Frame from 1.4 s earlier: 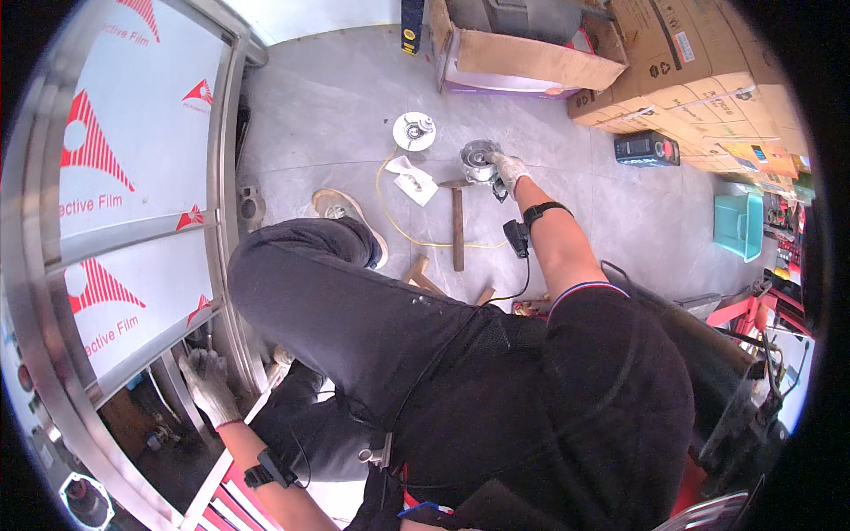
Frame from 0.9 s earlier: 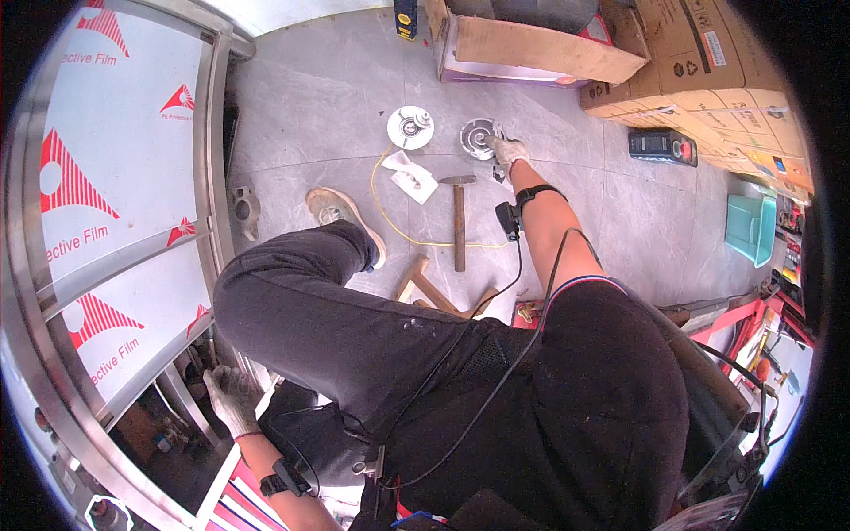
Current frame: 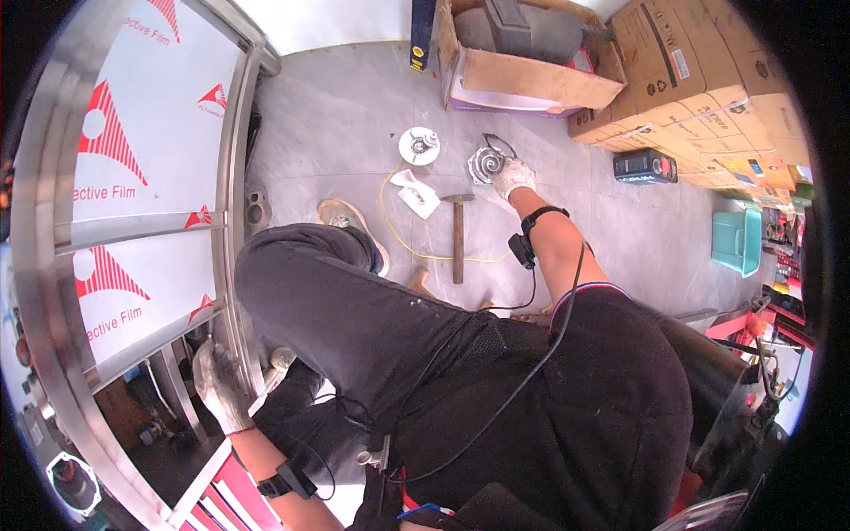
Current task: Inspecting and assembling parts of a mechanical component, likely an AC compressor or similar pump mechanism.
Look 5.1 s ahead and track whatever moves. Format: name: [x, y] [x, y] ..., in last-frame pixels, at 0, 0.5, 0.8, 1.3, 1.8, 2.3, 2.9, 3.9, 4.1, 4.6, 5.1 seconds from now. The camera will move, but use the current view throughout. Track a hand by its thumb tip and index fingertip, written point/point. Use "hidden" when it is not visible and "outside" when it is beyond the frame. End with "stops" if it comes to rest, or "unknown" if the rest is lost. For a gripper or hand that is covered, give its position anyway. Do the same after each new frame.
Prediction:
round metal scroll plate with spiral: [487, 165] [482, 221] [473, 282] [435, 456] hidden hidden hidden hidden hidden hidden hidden
aluminium compressor housing with copper windings: hidden [70, 475] [70, 475] [70, 475] [70, 475] [70, 475] [70, 475] [67, 447] [62, 428] [42, 403] [47, 411]
left hand: [199, 351]/[208, 341] [589, 385]/[551, 342] [607, 438]/[577, 390] [650, 530]/[653, 474] unknown
right hand: [497, 171]/[505, 165] [445, 134]/[449, 121] [421, 125]/[427, 112] [400, 102]/[408, 80] [315, 115]/[317, 84] [218, 310]/[212, 290] [225, 311]/[223, 292] [219, 306]/[222, 285] [218, 304]/[220, 283] [222, 302]/[226, 282] [228, 298]/[231, 279]

